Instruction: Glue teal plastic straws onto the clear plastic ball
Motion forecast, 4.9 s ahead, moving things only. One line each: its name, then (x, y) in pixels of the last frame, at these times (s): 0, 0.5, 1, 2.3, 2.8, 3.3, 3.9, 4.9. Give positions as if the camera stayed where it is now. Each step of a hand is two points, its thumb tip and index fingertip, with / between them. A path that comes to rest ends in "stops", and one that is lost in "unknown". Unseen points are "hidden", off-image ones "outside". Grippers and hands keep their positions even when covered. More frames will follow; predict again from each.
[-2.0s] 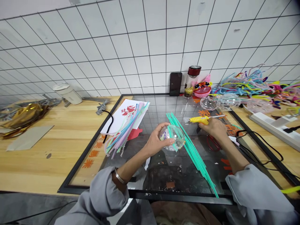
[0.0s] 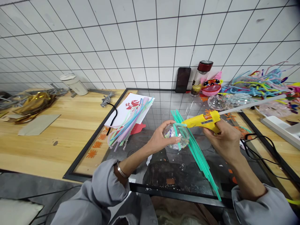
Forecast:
right hand: (206, 127)/(210, 131) (207, 127)/(211, 132) (206, 128)/(210, 132) (210, 128)/(211, 133) (209, 128)/(212, 133) (209, 127)/(218, 135) (208, 128)/(215, 134) (209, 128)/(215, 135)

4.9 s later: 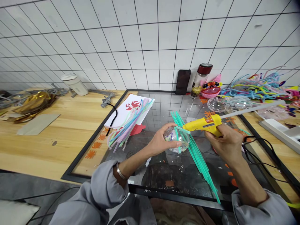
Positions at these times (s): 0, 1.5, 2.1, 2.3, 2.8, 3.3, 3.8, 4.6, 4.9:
yellow hot glue gun: (206, 124) (205, 124) (207, 122) (211, 119) (215, 120) stops
right hand: (208, 130)/(214, 137) (209, 130)/(215, 137) (207, 130)/(219, 138) (208, 128)/(221, 133) (211, 125)/(217, 127) (196, 128)/(193, 117) (191, 136)/(181, 135) (189, 141)/(181, 140) (190, 141)/(180, 140)

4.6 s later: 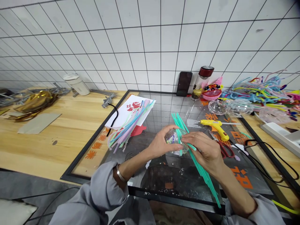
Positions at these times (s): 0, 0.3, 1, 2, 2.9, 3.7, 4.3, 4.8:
left hand: (182, 148)/(178, 129) (182, 147)/(178, 128) (182, 149)/(182, 130) (182, 147)/(178, 127) (184, 163)/(181, 130) (185, 162)/(181, 130) (180, 143)/(172, 125) (181, 146)/(173, 127)
right hand: (189, 143)/(182, 143) (190, 143)/(181, 143) (189, 143)/(181, 142) (190, 142)/(181, 142) (190, 143)/(180, 141) (190, 142)/(180, 141) (210, 124)/(211, 122) (210, 127)/(217, 130)

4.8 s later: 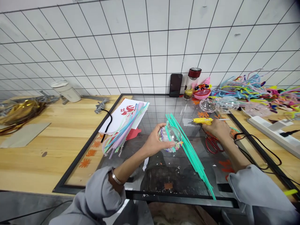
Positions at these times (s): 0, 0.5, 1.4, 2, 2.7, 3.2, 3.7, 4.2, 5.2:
yellow hot glue gun: (204, 121) (200, 118) (196, 122) stops
left hand: (175, 145)/(168, 127) (177, 146)/(169, 127) (178, 151)/(172, 129) stops
right hand: (203, 124)/(210, 126) (201, 123)/(206, 121) (200, 127)/(203, 129) stops

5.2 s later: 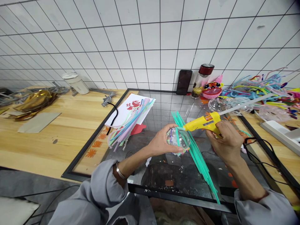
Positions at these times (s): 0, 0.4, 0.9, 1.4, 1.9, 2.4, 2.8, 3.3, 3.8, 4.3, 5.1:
yellow hot glue gun: (205, 122) (205, 122) (207, 121) (205, 122) (205, 121) (209, 125) stops
right hand: (208, 128)/(211, 132) (210, 128)/(211, 131) (209, 127)/(215, 134) (207, 128)/(211, 132) (204, 128)/(211, 131) (209, 128)/(215, 131) (195, 130)/(192, 120) (185, 138)/(180, 136) (189, 138)/(183, 138) (188, 142)/(181, 142) (188, 143)/(180, 144)

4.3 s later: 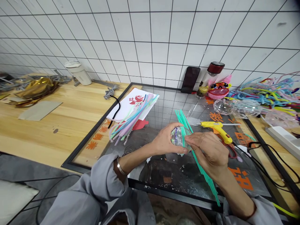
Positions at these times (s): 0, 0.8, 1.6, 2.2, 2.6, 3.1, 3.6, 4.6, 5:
yellow hot glue gun: (216, 128) (216, 128) (216, 128) (216, 128) (216, 128) (216, 128) (213, 127) (224, 118) (216, 123)
left hand: (188, 153)/(184, 126) (187, 153)/(184, 124) (187, 154)/(185, 130) (184, 162)/(187, 129) (184, 158)/(187, 129) (184, 157)/(183, 125) (184, 153)/(181, 125) stops
right hand: (192, 142)/(186, 141) (192, 143)/(184, 143) (192, 143)/(185, 142) (193, 142)/(185, 142) (191, 141)/(185, 140) (192, 139)/(190, 133) (218, 120)/(219, 125) (220, 124)/(228, 130) (214, 130)/(220, 135)

